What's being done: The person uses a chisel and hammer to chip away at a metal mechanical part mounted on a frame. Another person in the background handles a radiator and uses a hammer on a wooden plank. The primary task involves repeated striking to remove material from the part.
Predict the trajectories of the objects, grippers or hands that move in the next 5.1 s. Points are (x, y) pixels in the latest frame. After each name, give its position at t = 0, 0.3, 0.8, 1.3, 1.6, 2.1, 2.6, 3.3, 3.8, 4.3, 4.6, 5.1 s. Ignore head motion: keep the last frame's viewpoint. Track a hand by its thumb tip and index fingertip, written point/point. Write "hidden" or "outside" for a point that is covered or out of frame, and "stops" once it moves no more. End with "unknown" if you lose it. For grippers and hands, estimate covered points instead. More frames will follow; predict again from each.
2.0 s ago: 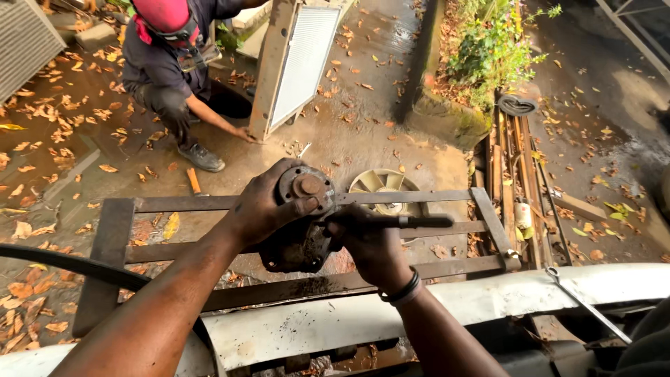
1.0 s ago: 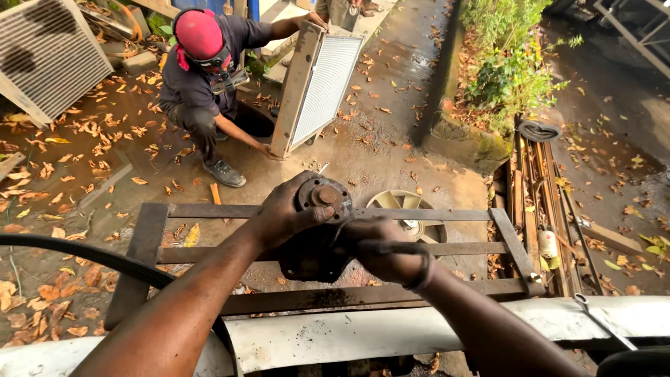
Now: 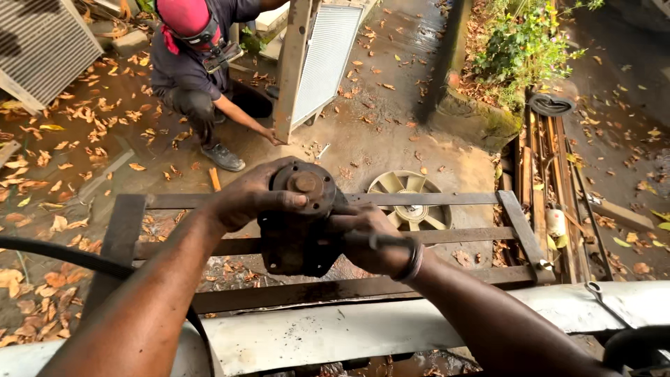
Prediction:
flat dark metal chisel blade: (372, 241) (386, 242) (398, 229) (408, 179) (381, 179) (372, 229) (382, 238) (393, 215) (384, 229) (387, 233) (384, 245) (386, 239)
left hand: (302, 203)/(315, 177) (299, 205)/(315, 176) (299, 203)/(312, 172) (293, 199)/(311, 172) (293, 199)/(311, 170) (291, 202)/(312, 172) (294, 203)/(313, 161) (297, 206)/(313, 167) (299, 207)/(311, 171) stops
right hand: (326, 243)/(325, 237) (324, 238)/(332, 234) (329, 233)/(329, 222) (345, 204)/(346, 209) (335, 212)/(342, 212) (320, 250)/(319, 244) (316, 249)/(321, 248) (322, 235)/(321, 232) (319, 259)/(320, 253) (324, 249)/(322, 239) (322, 247)/(323, 244) (315, 249)/(314, 241)

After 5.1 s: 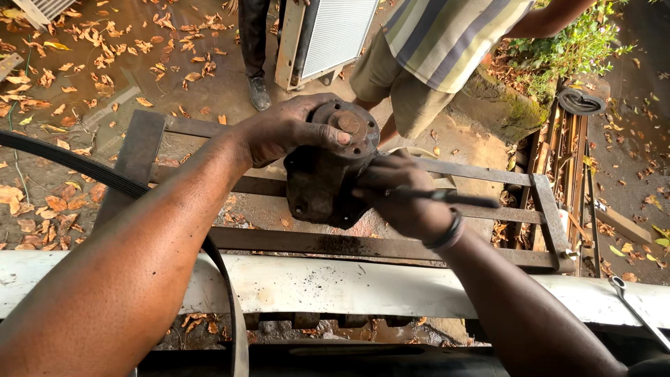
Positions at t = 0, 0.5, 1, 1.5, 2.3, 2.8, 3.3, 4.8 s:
dark metal water pump housing: (331, 165) (333, 165) (334, 169) (336, 170) (341, 170) (341, 160) (315, 168) (371, 111)
flat dark metal chisel blade: (429, 195) (423, 194) (444, 142) (423, 195) (426, 178) (456, 115) hidden hidden
left hand: (344, 144)/(355, 121) (345, 145)/(354, 120) (341, 145)/(352, 125) (344, 146)/(355, 130) (347, 146)/(358, 127) (351, 139)/(359, 117) (335, 122)/(343, 103) (366, 64)/(359, 56)
right hand: (350, 197)/(350, 188) (349, 210)/(355, 210) (383, 194)/(381, 181) (378, 183)/(371, 168) (384, 170)/(377, 168) (415, 107)/(416, 122) (335, 9)/(339, 18) (374, 50)/(372, 54)

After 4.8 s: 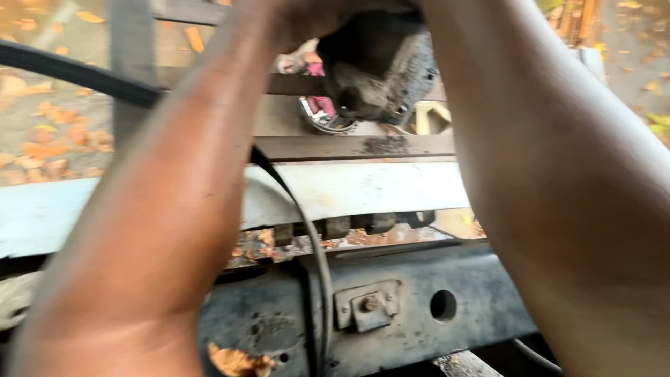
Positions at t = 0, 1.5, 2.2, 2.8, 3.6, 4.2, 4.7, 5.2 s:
dark metal water pump housing: (377, 65) (326, 121) (325, 111) (328, 115) (333, 116) (336, 118) (339, 116) (332, 114)
flat dark metal chisel blade: hidden (372, 113) (375, 119) hidden hidden hidden (410, 175) (407, 151)
left hand: (372, 12)/(355, 3) (333, 101)/(341, 62) (333, 89)/(337, 54) (344, 95)/(334, 56) (345, 93)/(332, 55) (353, 102)/(334, 56) (346, 118)/(336, 52) (342, 118)/(334, 65)
right hand: outside (376, 109)/(383, 105) (372, 137)/(370, 130) (368, 132)/(374, 134) (362, 159)/(368, 166) (369, 145)/(376, 149) (371, 160)/(375, 158) (375, 131)/(379, 149)

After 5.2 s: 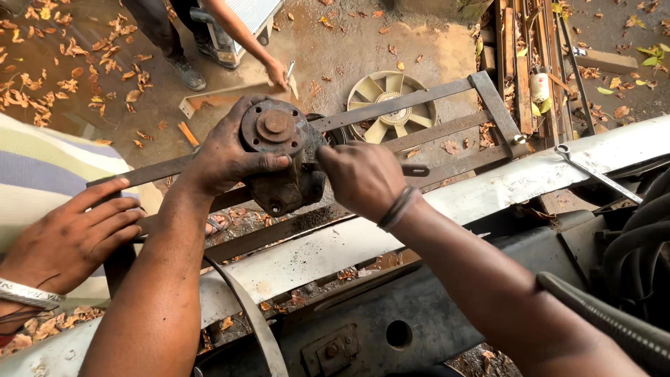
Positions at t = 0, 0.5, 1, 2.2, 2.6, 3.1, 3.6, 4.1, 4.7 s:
dark metal water pump housing: (281, 157) (280, 159) (282, 160) (287, 159) (289, 163) (286, 162) (286, 161) (294, 159) (292, 155)
flat dark metal chisel blade: (366, 168) (371, 160) (373, 168) (379, 185) (372, 166) hidden hidden hidden (378, 141)
left hand: (285, 165)/(277, 106) (286, 166)/(277, 105) (287, 168)/(278, 104) (291, 171)/(281, 112) (292, 172)/(282, 110) (289, 170)/(280, 109) (289, 171)/(279, 109) (297, 176)/(276, 105) (287, 165)/(276, 103)
right hand: (332, 155)/(340, 170) (315, 163)/(323, 175) (327, 167)/(336, 176) (337, 179)/(342, 183) (348, 160)/(339, 157) (339, 183)/(341, 188) (340, 162)/(344, 170) (349, 179)/(329, 169) (349, 144)/(331, 143)

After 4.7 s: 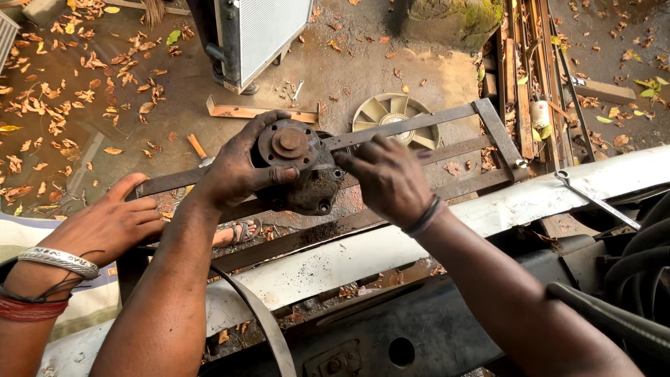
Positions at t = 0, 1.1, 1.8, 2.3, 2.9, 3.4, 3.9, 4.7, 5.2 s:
flat dark metal chisel blade: (382, 156) (388, 165) (382, 158) (365, 162) hidden hidden (348, 171) (340, 181) hidden
right hand: (354, 158)/(337, 157) (361, 163)/(339, 160) (354, 155)/(337, 155) (341, 160)/(335, 162) (327, 177)/(321, 159) (313, 167)/(335, 163) (330, 177)/(342, 162) (325, 178)/(343, 179) (325, 177)/(335, 173)

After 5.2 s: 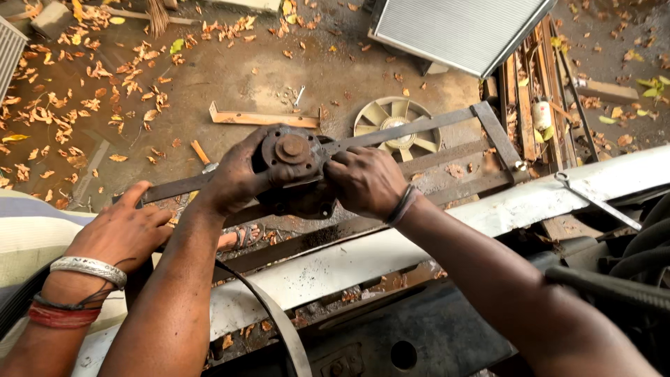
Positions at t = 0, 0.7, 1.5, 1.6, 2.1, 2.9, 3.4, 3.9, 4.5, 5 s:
left hand: (287, 176)/(291, 131) (281, 168)/(291, 133) (279, 169)/(290, 132) (282, 167)/(290, 133) (285, 160)/(291, 137) (279, 162)/(291, 131) (280, 161)/(289, 133) (280, 155)/(286, 131) stops
right hand: (327, 181)/(337, 177) (325, 179)/(340, 187) (326, 175)/(346, 184) (329, 175)/(344, 178) (329, 179)/(345, 178) (328, 189)/(340, 202) (349, 192)/(357, 201) (349, 179)/(362, 185) (321, 203)/(322, 227) (328, 208)/(330, 226)

